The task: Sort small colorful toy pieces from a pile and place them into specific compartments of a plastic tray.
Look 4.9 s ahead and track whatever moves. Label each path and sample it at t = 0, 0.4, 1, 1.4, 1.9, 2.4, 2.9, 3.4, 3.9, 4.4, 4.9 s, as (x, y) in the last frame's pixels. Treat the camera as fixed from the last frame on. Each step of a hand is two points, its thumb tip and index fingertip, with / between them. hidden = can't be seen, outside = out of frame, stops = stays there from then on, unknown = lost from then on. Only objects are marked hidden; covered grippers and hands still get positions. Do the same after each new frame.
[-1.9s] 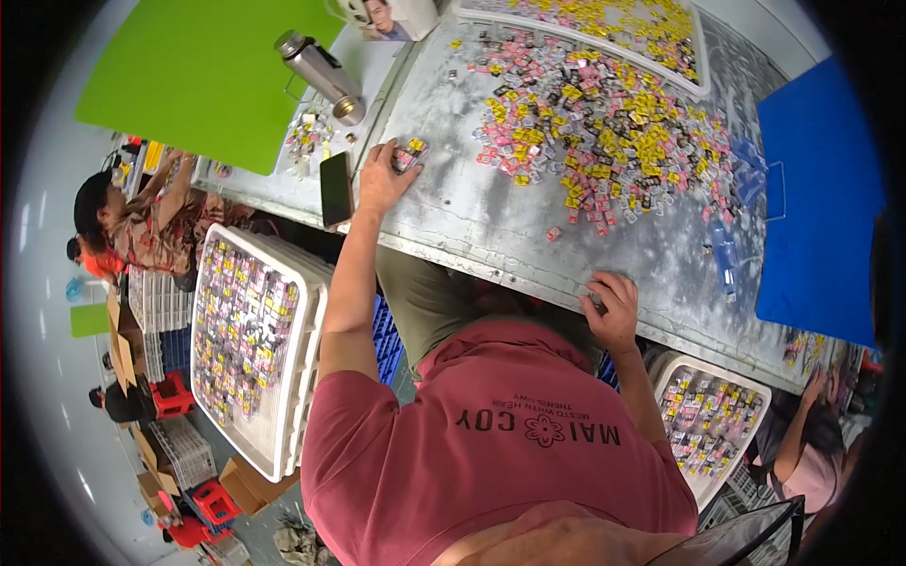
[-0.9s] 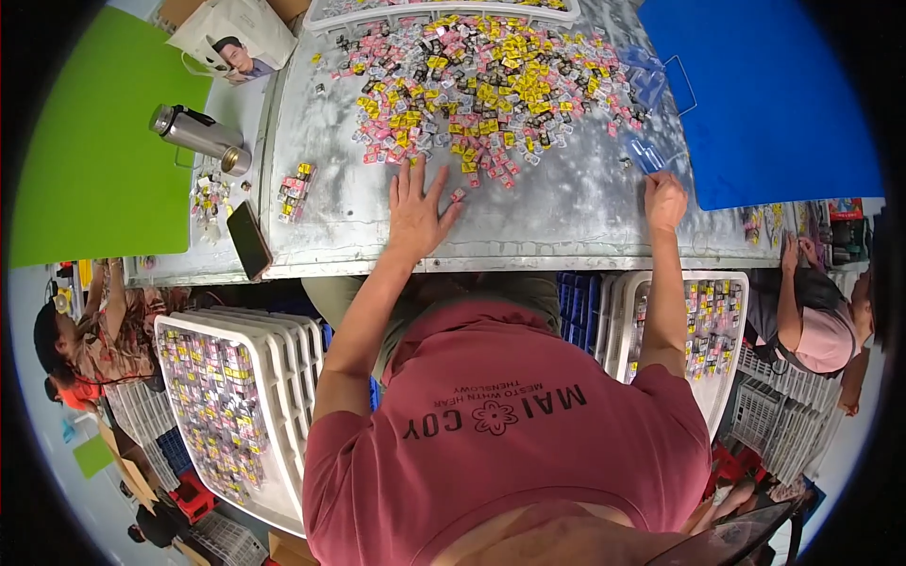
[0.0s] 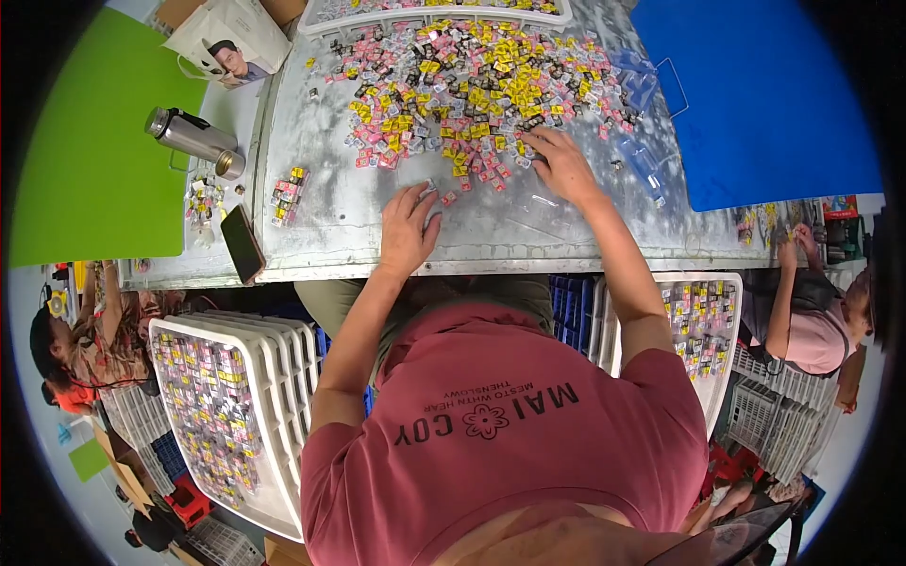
small black toy piece: hidden (534, 159) (541, 156) (528, 155) (553, 211) (560, 218) (554, 212) (551, 211) stops
left hand: (437, 218)/(435, 194) (436, 219)/(435, 196) (514, 175)/(511, 153) (515, 172)/(511, 157) (530, 217)/(540, 199) (531, 221)/(538, 205) (529, 215)/(535, 201) (446, 209)/(437, 189) (425, 197)/(426, 175) (437, 212)/(432, 186) (435, 208)/(429, 188)
right hand: (536, 160)/(527, 140) (533, 166)/(525, 145) (542, 164)/(533, 143) (527, 163)/(520, 148) (547, 217)/(548, 201) (551, 221)/(551, 204) (546, 220)/(548, 204) (512, 203)/(515, 188) (450, 195)/(451, 187) (452, 190)/(452, 183) (447, 134)/(444, 121)

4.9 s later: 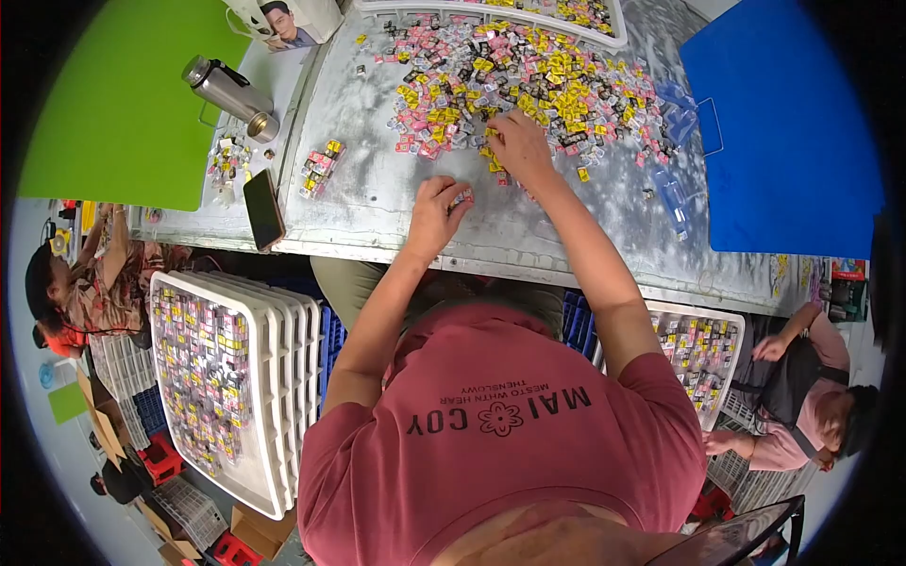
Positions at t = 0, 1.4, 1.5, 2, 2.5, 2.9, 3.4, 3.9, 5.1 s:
left hand: (468, 205)/(466, 185) (453, 210)/(450, 185) (451, 210)/(449, 188) (450, 208)/(449, 190) (457, 218)/(456, 192) (453, 210)/(455, 192) (451, 207)/(452, 186) (449, 210)/(450, 184) (440, 220)/(437, 196)
right hand: (491, 135)/(491, 122) (477, 155)/(475, 142) (480, 178)/(478, 165) (469, 192)/(462, 183) (472, 137)/(470, 127) (469, 135)/(468, 123) (472, 200)/(463, 183) (470, 229)/(469, 213) (480, 161)/(482, 152)

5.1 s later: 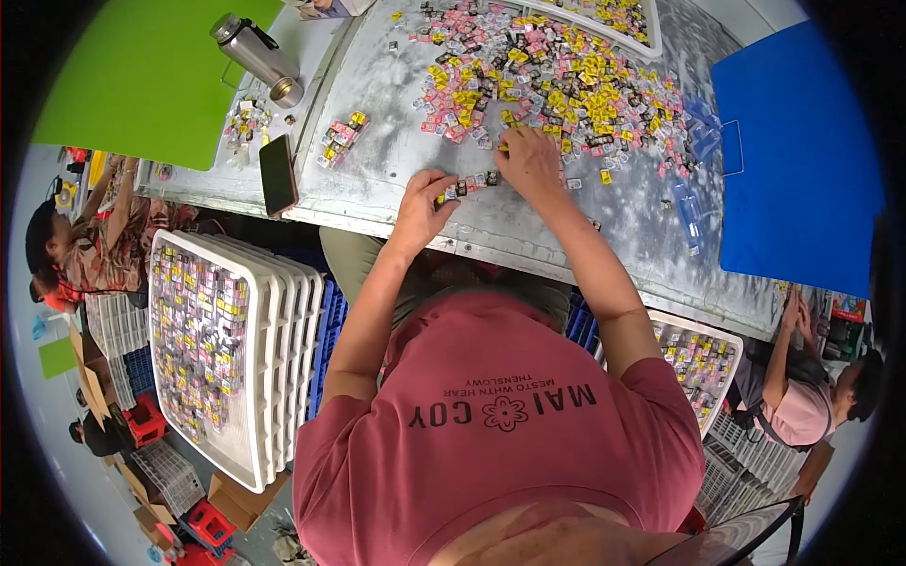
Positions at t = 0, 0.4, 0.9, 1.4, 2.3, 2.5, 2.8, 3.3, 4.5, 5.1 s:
clear plastic compartment tray: (585, 227) (585, 227) (585, 227) (585, 227) (585, 227) (585, 227) (587, 229) (585, 228) (596, 243) (551, 222)
row of small colorful toy pieces: (469, 185) (468, 186) (462, 190) (510, 209) (581, 239) (581, 238) (577, 237) (576, 236) hidden hidden
left hand: (455, 205)/(454, 181) (448, 209)/(448, 182) (448, 206)/(447, 183) (495, 214)/(498, 194) (554, 236)/(562, 225) (557, 237)/(561, 226) (558, 241)/(559, 228) (557, 240)/(560, 223) (568, 253)/(592, 221) (524, 233)/(542, 196)
right hand: (501, 150)/(505, 142) (502, 185)/(491, 169) (490, 191)/(479, 176) (538, 219)/(532, 199) (592, 250)/(594, 233) (593, 249)/(595, 237) (593, 249)/(596, 241) (589, 249)/(590, 241) (680, 223)/(678, 225) (610, 240)/(615, 239)

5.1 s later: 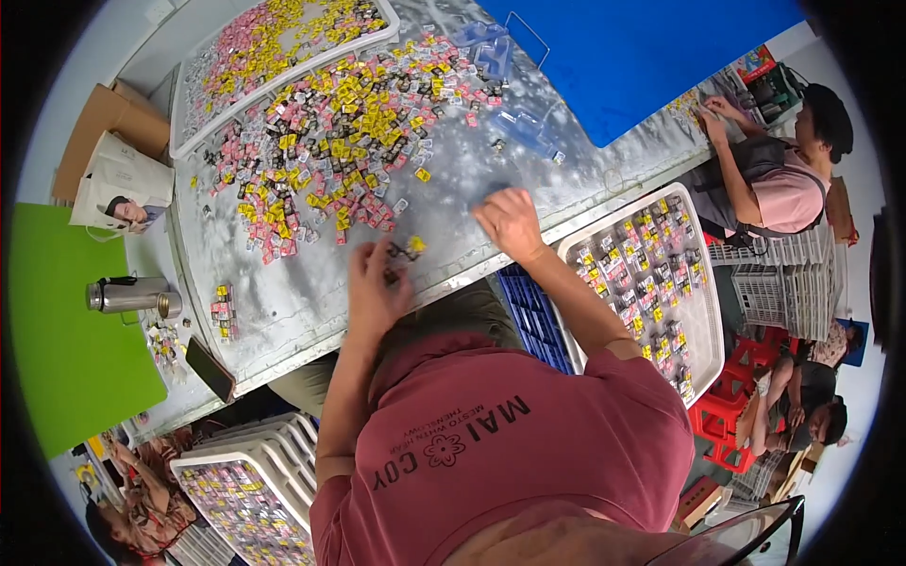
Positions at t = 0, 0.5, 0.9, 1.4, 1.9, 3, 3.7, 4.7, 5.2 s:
clear plastic compartment tray: (402, 256) (226, 304) (225, 303) (227, 304) (223, 316) stops
left hand: (399, 276)/(387, 237) (237, 310)/(209, 301) (233, 310)/(204, 302) (245, 310)/(208, 296) (354, 248)/(349, 223) (397, 235)/(383, 220) (408, 232)/(404, 213) (419, 217)/(416, 195) (434, 228)/(427, 214)
right hand: (477, 216)/(480, 212) (539, 178)/(547, 162) (513, 186)/(518, 165) (471, 155)/(478, 124) (405, 168)/(398, 142) (424, 202)/(405, 189) (427, 208)/(421, 197) (425, 174)/(417, 158) (449, 197)/(437, 182)

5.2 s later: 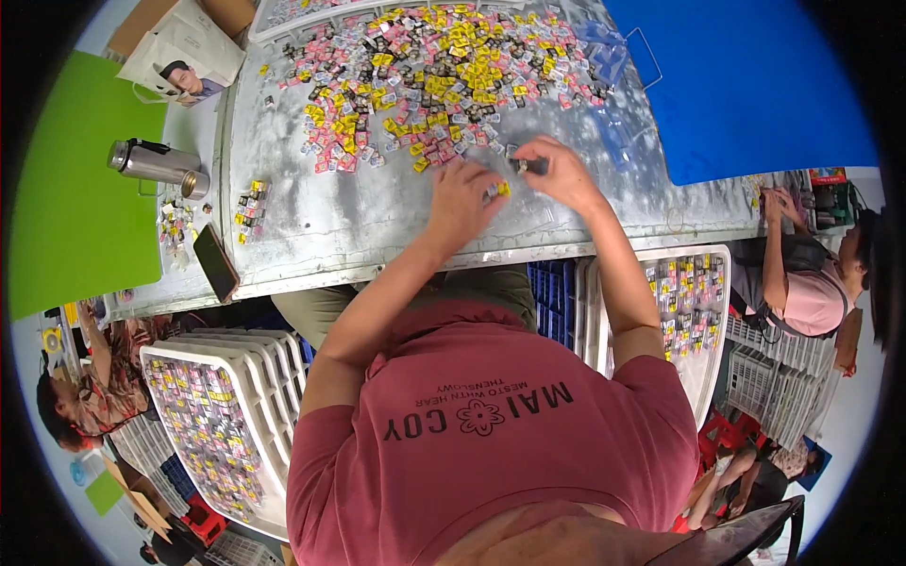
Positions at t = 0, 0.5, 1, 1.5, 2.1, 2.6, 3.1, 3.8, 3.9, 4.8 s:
clear plastic compartment tray: hidden (499, 221) (491, 217) (477, 222) stops
left hand: (500, 198)/(499, 182) (489, 227)/(490, 210) (484, 227)/(478, 220) (464, 242)/(469, 222) (395, 189)/(365, 154) (351, 214)/(341, 192) (355, 212)/(345, 190) (351, 211)/(348, 189) (348, 219)/(349, 194) (366, 202)/(364, 183)
right hand: (525, 174)/(519, 156) (507, 222)/(501, 208) (499, 225)/(500, 209) (490, 230)/(488, 209) (379, 167)/(366, 136) (383, 192)/(370, 173) (385, 197)/(375, 188) (397, 117)/(389, 108) (388, 115)/(381, 108) (393, 193)/(394, 186)

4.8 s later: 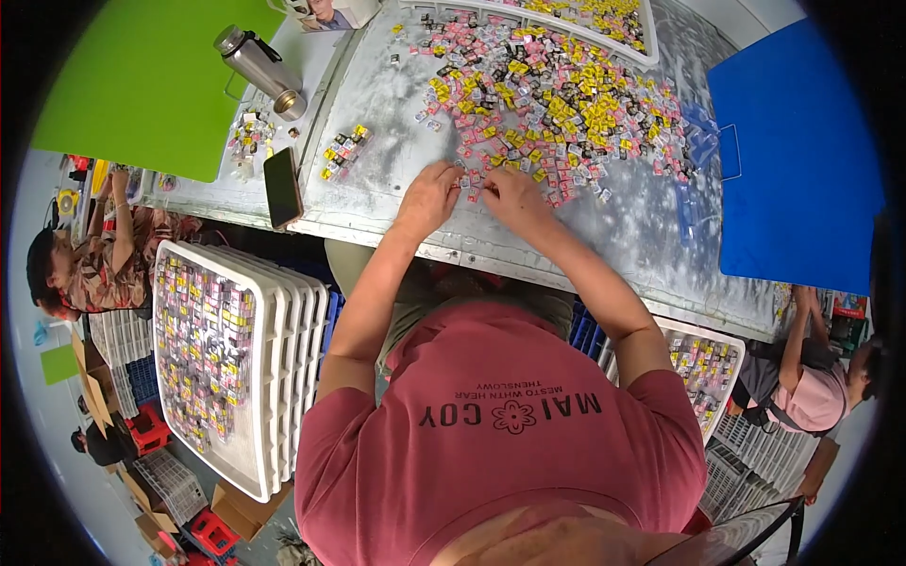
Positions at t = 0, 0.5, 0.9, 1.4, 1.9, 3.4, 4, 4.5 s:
row of small colorful toy pieces: (469, 184) (469, 200) (473, 201) (483, 201) (474, 202) (465, 200) (476, 203) (476, 202)
left hand: (456, 189)/(462, 171) (462, 211)/(465, 188) (460, 210)/(465, 191) (442, 203)/(445, 182) (462, 211)/(468, 199) (456, 214)/(459, 194) stops
right hand: (485, 190)/(487, 185) (507, 187)/(505, 179) (510, 198)/(500, 182) (509, 171)/(508, 157) (488, 190)/(488, 180) (476, 198)/(474, 187) (525, 192)/(524, 174) (528, 181)/(521, 170)

